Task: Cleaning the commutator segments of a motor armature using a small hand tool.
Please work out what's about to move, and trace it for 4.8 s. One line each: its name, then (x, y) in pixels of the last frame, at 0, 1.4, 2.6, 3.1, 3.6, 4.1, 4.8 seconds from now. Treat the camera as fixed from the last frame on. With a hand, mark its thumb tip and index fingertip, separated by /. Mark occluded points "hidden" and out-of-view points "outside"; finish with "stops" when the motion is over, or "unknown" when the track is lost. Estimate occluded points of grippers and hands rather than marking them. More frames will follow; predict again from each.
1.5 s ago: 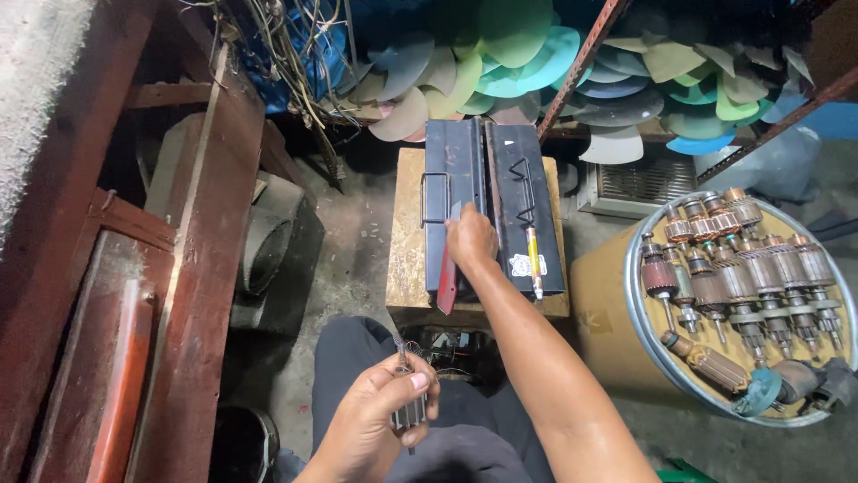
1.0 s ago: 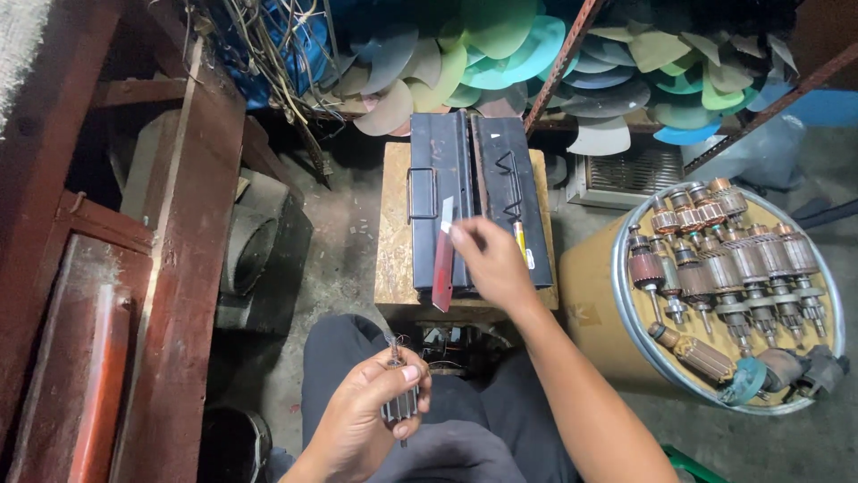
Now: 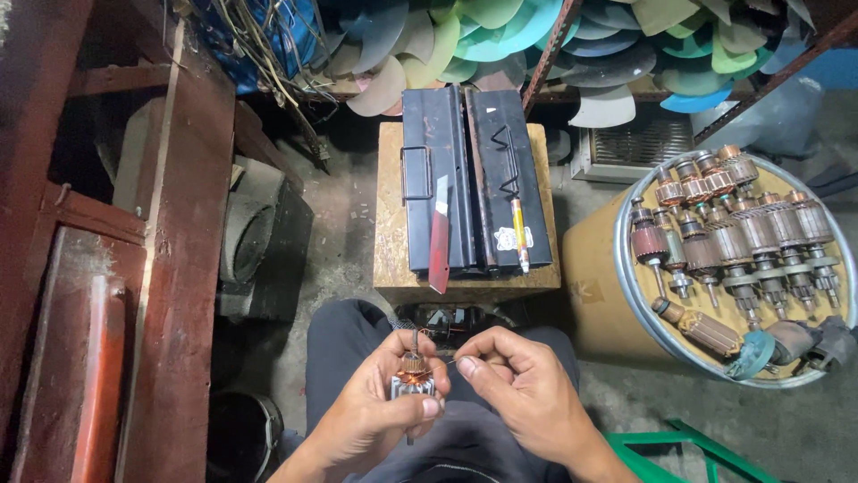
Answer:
small motor armature with copper windings: (413, 385) (431, 376) (431, 375) (432, 373) (434, 371) (436, 373) (439, 377)
left hand: (432, 407)/(431, 348) (423, 372)/(443, 350) (422, 371)/(441, 346) (417, 365)/(443, 344) (414, 357)/(447, 344) (414, 360)/(456, 356) (418, 361)/(459, 358)
right hand: (469, 370)/(462, 371) (469, 371)/(458, 369) (468, 372)/(457, 370) (469, 369)/(457, 364) (469, 364)/(459, 362) (470, 359)/(461, 354) (473, 354)/(464, 351)

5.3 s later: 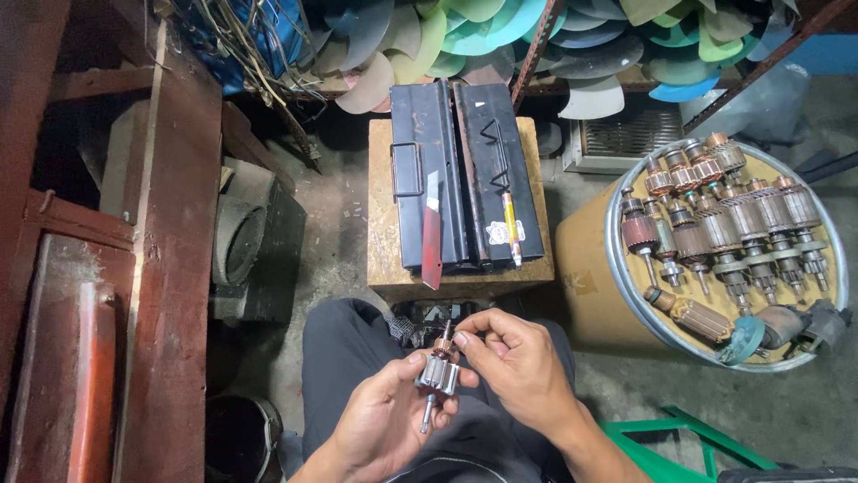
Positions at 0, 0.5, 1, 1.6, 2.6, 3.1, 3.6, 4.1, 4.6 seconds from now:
left hand: (416, 356)/(457, 349) (422, 356)/(459, 353) (422, 358)/(461, 351) (423, 361)/(461, 354) (424, 362)/(458, 356) (420, 363)/(445, 346) (418, 364)/(441, 343) (418, 361)/(449, 345) (414, 355)/(449, 347)
right hand: (464, 345)/(459, 340) (464, 341)/(459, 336) (462, 342)/(456, 334) (459, 343)/(454, 334) (455, 349)/(450, 344) (463, 357)/(449, 360) (466, 364)/(448, 360) (482, 366)/(457, 359) (478, 361)/(458, 355)

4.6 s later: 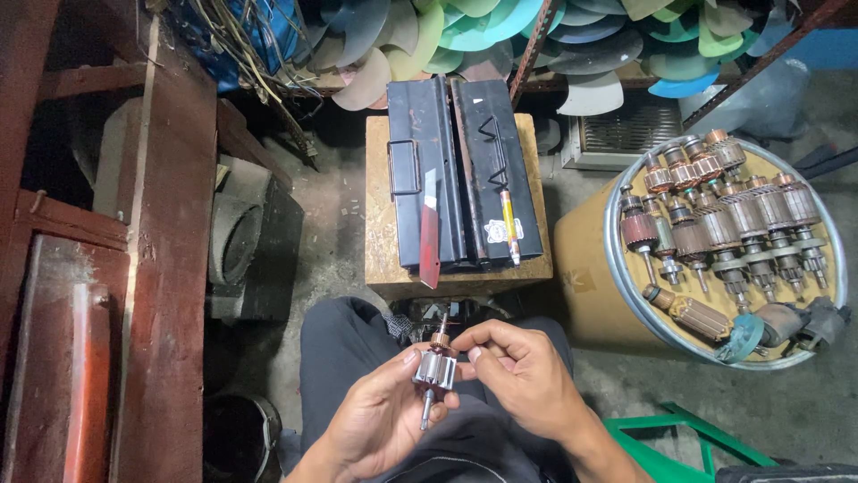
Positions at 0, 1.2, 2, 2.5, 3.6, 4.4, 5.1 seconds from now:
left hand: (412, 354)/(448, 345) (421, 366)/(438, 333) (412, 350)/(450, 342) (413, 349)/(454, 349) (426, 356)/(458, 348) (423, 366)/(428, 322) (415, 356)/(446, 338)
right hand: (477, 359)/(456, 354) (477, 367)/(446, 351) (479, 357)/(464, 339) (472, 342)/(464, 334) (458, 334)/(454, 328) (467, 372)/(443, 352) (485, 368)/(454, 353)

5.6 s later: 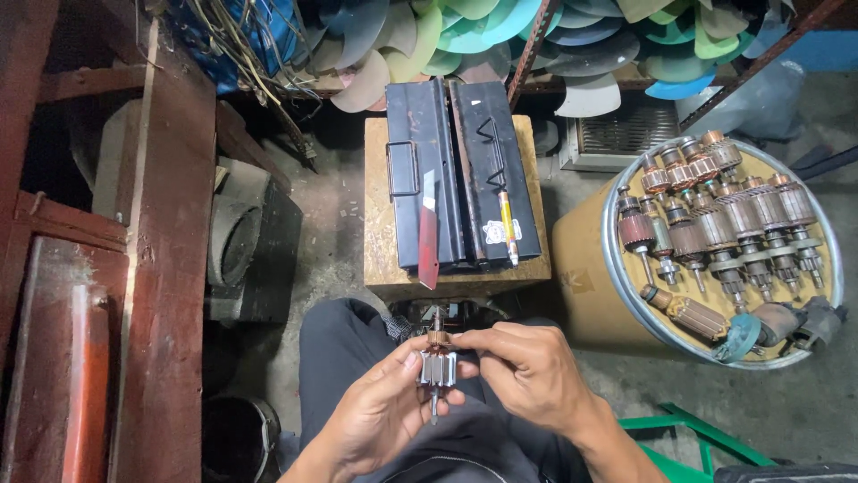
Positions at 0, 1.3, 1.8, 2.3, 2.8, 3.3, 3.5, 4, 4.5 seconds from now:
small motor armature with copper windings: (437, 368) (428, 361) stops
left hand: (414, 355)/(450, 337) (425, 366)/(431, 324) (423, 368)/(431, 327) (412, 358)/(437, 334) (405, 354)/(433, 326) (398, 352)/(437, 328) (396, 349)/(435, 326) (406, 352)/(435, 328) (411, 359)/(434, 327)
right hand: (490, 361)/(458, 342) (455, 363)/(443, 351) (469, 369)/(440, 347) (479, 368)/(448, 350) (475, 361)/(453, 346) (468, 363)/(448, 347) (468, 364)/(446, 347) (463, 359)/(451, 325) (457, 368)/(443, 352)

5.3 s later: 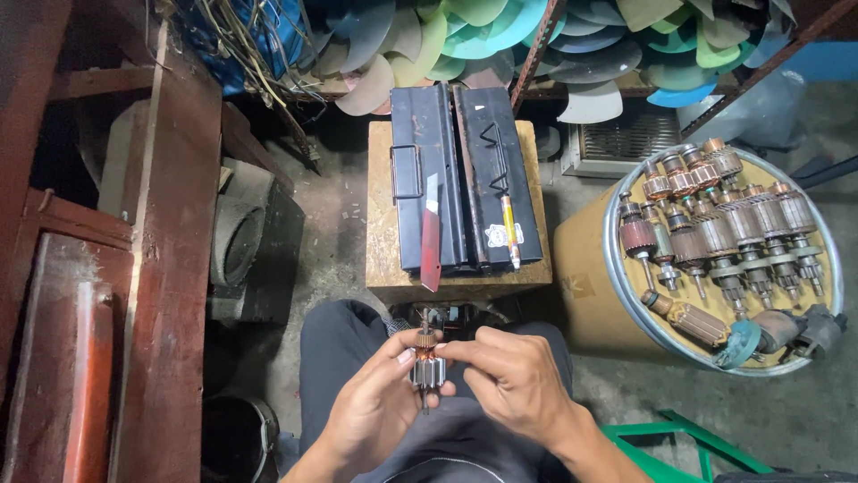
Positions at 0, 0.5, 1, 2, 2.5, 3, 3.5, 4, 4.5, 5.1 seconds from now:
small motor armature with copper windings: (426, 369) (419, 372) (412, 374) (373, 367) (366, 356) (374, 362) (369, 366) (376, 365) (377, 371) (380, 371)
red utility knife: (430, 235) (430, 235) (430, 235) (432, 235) (474, 270) (452, 397) (449, 392) (446, 398) (453, 390) (458, 396)
left hand: (406, 355)/(437, 333) (422, 365)/(431, 349) (415, 361)/(424, 352) (385, 353)/(387, 352) (376, 342)/(376, 342) (378, 346)/(383, 342) (375, 352)/(383, 347) (386, 354)/(389, 349) (393, 368)/(393, 364) (399, 367)/(398, 365)
right hand: (474, 369)/(442, 354) (463, 365)/(455, 353) (462, 371)/(455, 365) (427, 234)/(450, 225) (469, 264)/(454, 228) (465, 373)/(424, 345) (459, 371)/(427, 342) (452, 380)/(427, 347) (451, 373)/(435, 339) (462, 374)/(429, 341)

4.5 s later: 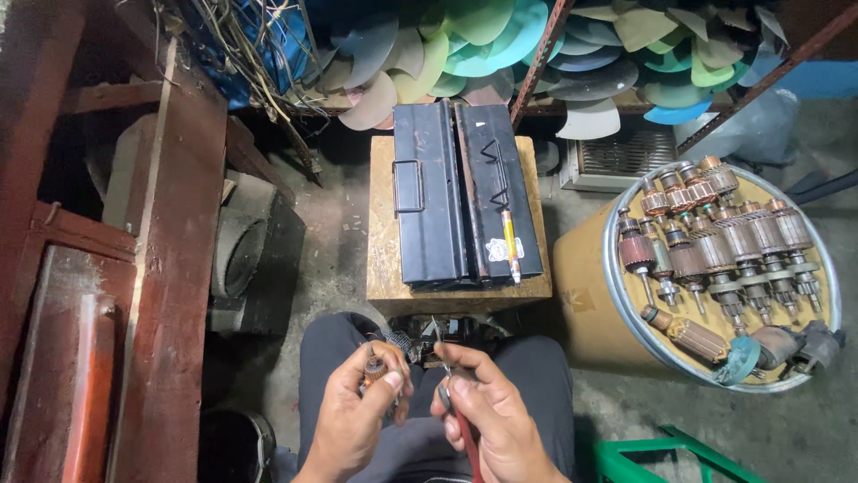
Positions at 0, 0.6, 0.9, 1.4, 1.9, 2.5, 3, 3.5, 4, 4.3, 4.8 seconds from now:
small motor armature with copper windings: (381, 382) (385, 383) (386, 383) (387, 383) (396, 392) (394, 385) (391, 370) (401, 375) (393, 368) (394, 361) (367, 351)
red utility knife: (457, 402) (463, 409) (463, 410) (465, 405) (437, 366) (461, 355) (447, 398) (439, 449) (435, 473) (442, 470) (531, 401)
left hand: (397, 380)/(397, 376) (403, 379)/(402, 377) (404, 382)/(403, 380) (404, 383)/(405, 379) (418, 393)/(422, 387) (402, 369)/(404, 366) (391, 347)/(393, 344) (401, 361)/(405, 359) (383, 349)/(393, 348) (383, 342)/(394, 336) (359, 337)/(368, 332)
right hand: (455, 386)/(439, 350) (466, 386)/(433, 353) (466, 387)/(435, 357) (469, 382)/(442, 353) (438, 376)/(433, 340) (463, 363)/(455, 329) (461, 390)/(436, 357) (459, 432)/(422, 413) (451, 456)/(415, 437) (456, 455)/(422, 434) (537, 378)/(507, 354)

